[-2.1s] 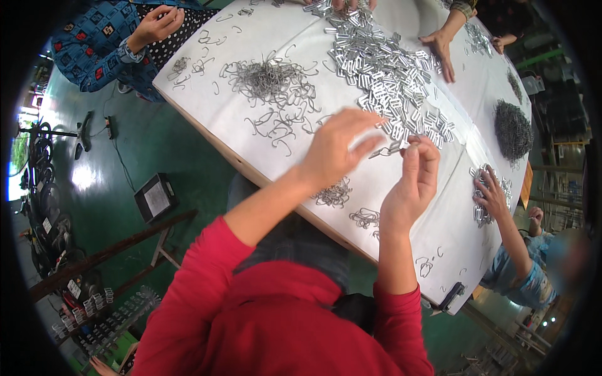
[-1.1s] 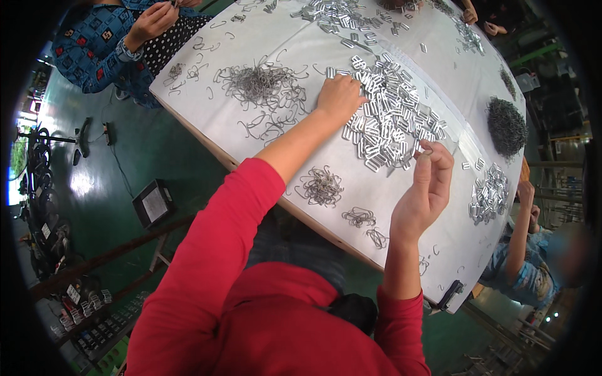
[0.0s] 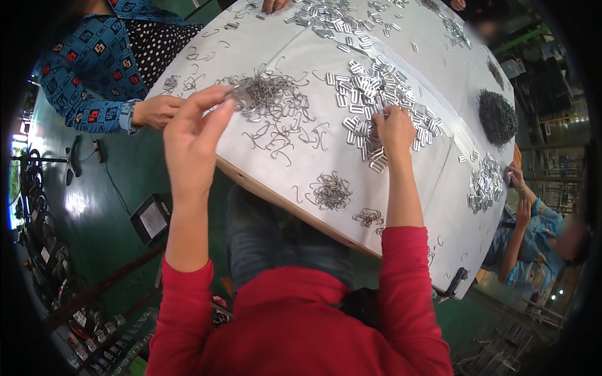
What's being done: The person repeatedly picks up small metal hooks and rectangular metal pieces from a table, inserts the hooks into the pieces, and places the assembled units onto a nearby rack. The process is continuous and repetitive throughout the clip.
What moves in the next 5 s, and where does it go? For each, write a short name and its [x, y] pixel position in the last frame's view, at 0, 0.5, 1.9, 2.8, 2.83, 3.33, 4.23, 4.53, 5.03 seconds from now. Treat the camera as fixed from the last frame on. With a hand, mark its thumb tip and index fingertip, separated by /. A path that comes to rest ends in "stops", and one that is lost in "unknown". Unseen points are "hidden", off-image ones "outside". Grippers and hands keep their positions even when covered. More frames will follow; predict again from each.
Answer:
chain of linked metal buckles and hooks: [241, 97] [192, 179] [261, 238] [296, 247] [296, 247] [295, 238] [276, 226] [257, 230] [257, 229]
small wire hook: hidden [312, 57] [263, 231] hidden hidden hidden hidden hidden hidden
left hand: [227, 104]/[227, 95] [172, 186]/[172, 175] [257, 243]/[252, 240] [342, 126]/[342, 122] [342, 127]/[342, 123] [287, 231]/[288, 222] [269, 235]/[265, 228] [256, 237]/[250, 231] [254, 236]/[251, 229]
right hand: [379, 113]/[388, 111] [319, 61]/[320, 59] [265, 235]/[266, 234] [298, 256]/[301, 252] [298, 256]/[301, 251] [299, 245]/[303, 241] [277, 236]/[282, 232] [286, 193]/[283, 183] [308, 126]/[290, 114]

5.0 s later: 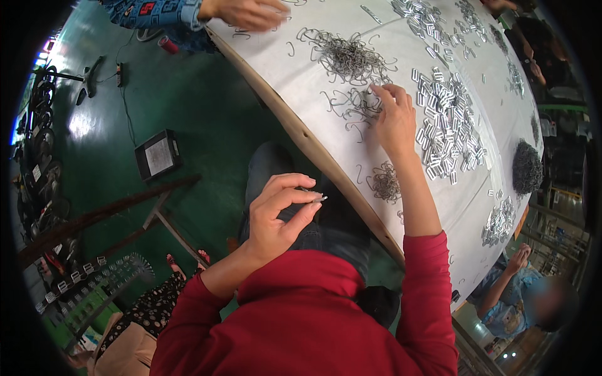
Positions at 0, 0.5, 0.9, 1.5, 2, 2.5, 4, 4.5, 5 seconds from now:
chain of linked metal buckles and hooks: [320, 198] [322, 194] [328, 200] [341, 206] [354, 216] [364, 223] [333, 198] [314, 191] [309, 190]
small wire hook: hidden hidden [372, 122] [346, 204] hidden hidden hidden hidden hidden
left hand: [312, 206]/[313, 197] [314, 201]/[317, 194] [322, 205]/[323, 196] [332, 209]/[336, 202] [342, 204]/[349, 196] [428, 132]/[431, 122] [323, 203]/[328, 196] [306, 192]/[309, 186] [303, 196]/[307, 188]
right hand: [385, 111]/[372, 93] [358, 87]/[362, 85] [377, 116]/[374, 121] [354, 204]/[351, 205] [364, 224]/[366, 220] [362, 237]/[366, 234] [327, 206]/[335, 202] [379, 90]/[381, 92] [371, 86]/[377, 85]

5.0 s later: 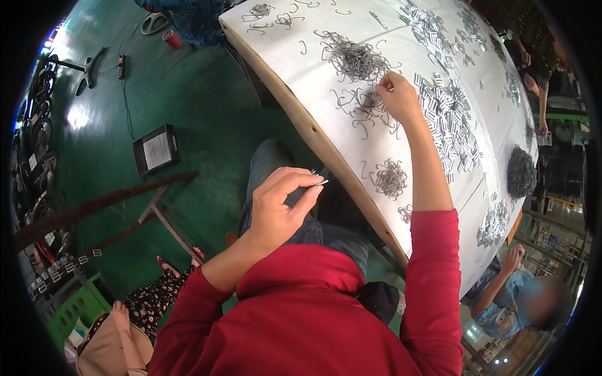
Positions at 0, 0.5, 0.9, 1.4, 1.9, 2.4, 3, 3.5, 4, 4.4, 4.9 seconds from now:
chain of linked metal buckles and hooks: [320, 180] [335, 186] [352, 196] [370, 218] [366, 209] [354, 198] [334, 188] [336, 179] [331, 174] [334, 177] [326, 177]
small wire hook: hidden [360, 168] [360, 193] hidden hidden hidden hidden hidden hidden hidden hidden
left hand: [314, 186]/[318, 177] [329, 189]/[334, 179] [345, 200]/[349, 179] [414, 136]/[419, 127] [417, 134]/[416, 131] [350, 194]/[350, 185] [328, 194]/[329, 187] [324, 192]/[328, 184] [319, 187]/[325, 181] [325, 188]/[328, 180] [317, 187]/[321, 182]
right hand: [377, 87]/[382, 87] [370, 159]/[366, 160] [365, 190]/[366, 190] [367, 227]/[375, 223] [366, 224]/[375, 220] [351, 208]/[358, 203] [374, 155]/[380, 144] [402, 106]/[400, 99] [395, 103]/[397, 102] [384, 120]/[389, 119] [403, 95]/[393, 86]

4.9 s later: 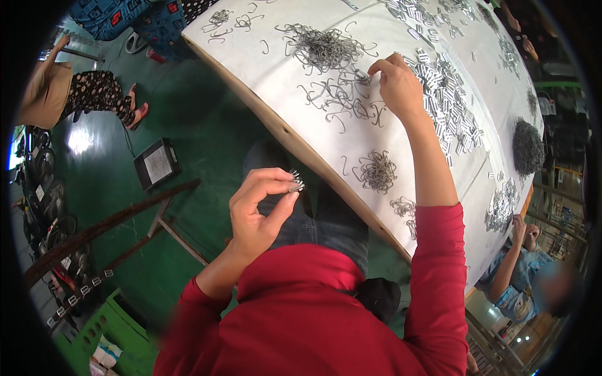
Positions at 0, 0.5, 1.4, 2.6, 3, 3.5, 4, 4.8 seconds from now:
tangled clump of wire hooks: [325, 49] [325, 49] [325, 49] [325, 49] [325, 49] [325, 49] [325, 49] [341, 39]
right hand: [383, 77]/[370, 69] [354, 76]/[356, 76] [386, 72]/[376, 71] [383, 59]/[373, 57] [373, 59]/[361, 54] [376, 58]/[357, 45] [357, 62]/[355, 54] [347, 35]/[348, 23]

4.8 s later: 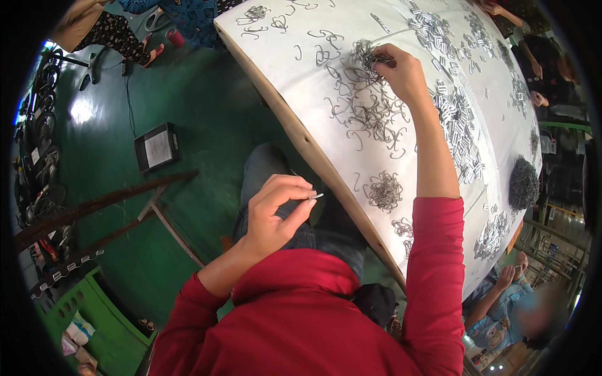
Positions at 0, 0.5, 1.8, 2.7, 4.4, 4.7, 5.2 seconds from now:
chain of linked metal buckles and hooks: [315, 196] [319, 197] [343, 233] [355, 226] [321, 197] [319, 193] [320, 198]
left hand: [307, 200]/[308, 195] [310, 202]/[310, 197] [349, 167]/[354, 160] [361, 193]/[365, 185] [321, 202]/[323, 196] [318, 203]/[320, 197] [316, 203]/[317, 196]
right hand: [378, 57]/[381, 45] [331, 74]/[337, 71] [345, 248]/[352, 243] [350, 234]/[359, 230] [385, 90]/[376, 75] [379, 75]/[373, 68] [397, 74]/[389, 65]

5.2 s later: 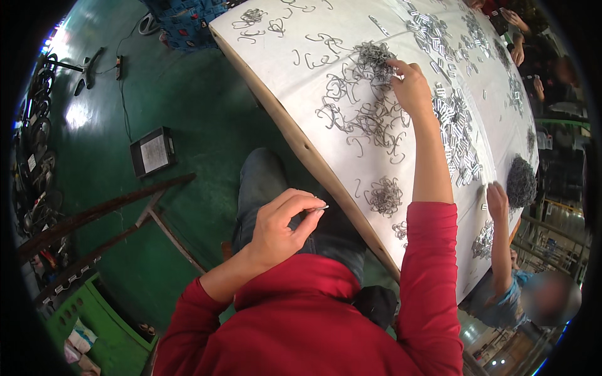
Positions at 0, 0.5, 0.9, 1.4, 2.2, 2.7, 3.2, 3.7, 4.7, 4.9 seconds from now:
chain of linked metal buckles and hooks: [322, 206] [319, 197] [313, 202] [320, 206] [341, 223] [350, 230] [353, 242] [356, 229] [321, 200] [315, 197]
silver rectangular buckle: hidden hidden hidden hidden hidden hidden hidden [392, 177] [319, 201] [311, 197]
small wire hook: hidden hidden hidden [380, 99] [347, 218] hidden hidden hidden hidden hidden
left hand: [318, 211]/[319, 204] [316, 211]/[317, 206] [313, 213]/[316, 207] [316, 208]/[319, 201] [333, 225]/[335, 204] [334, 178]/[337, 153] [431, 162]/[429, 154] [393, 179]/[390, 174] [314, 206]/[315, 197] [307, 204]/[306, 197]
right hand: [396, 77]/[388, 68] [395, 95]/[390, 92] [381, 93]/[384, 90] [381, 102]/[382, 101] [354, 220]/[353, 218] [356, 241]/[362, 236] [345, 259]/[354, 254] [354, 241]/[362, 238] [318, 209]/[325, 204] [331, 194]/[341, 186]

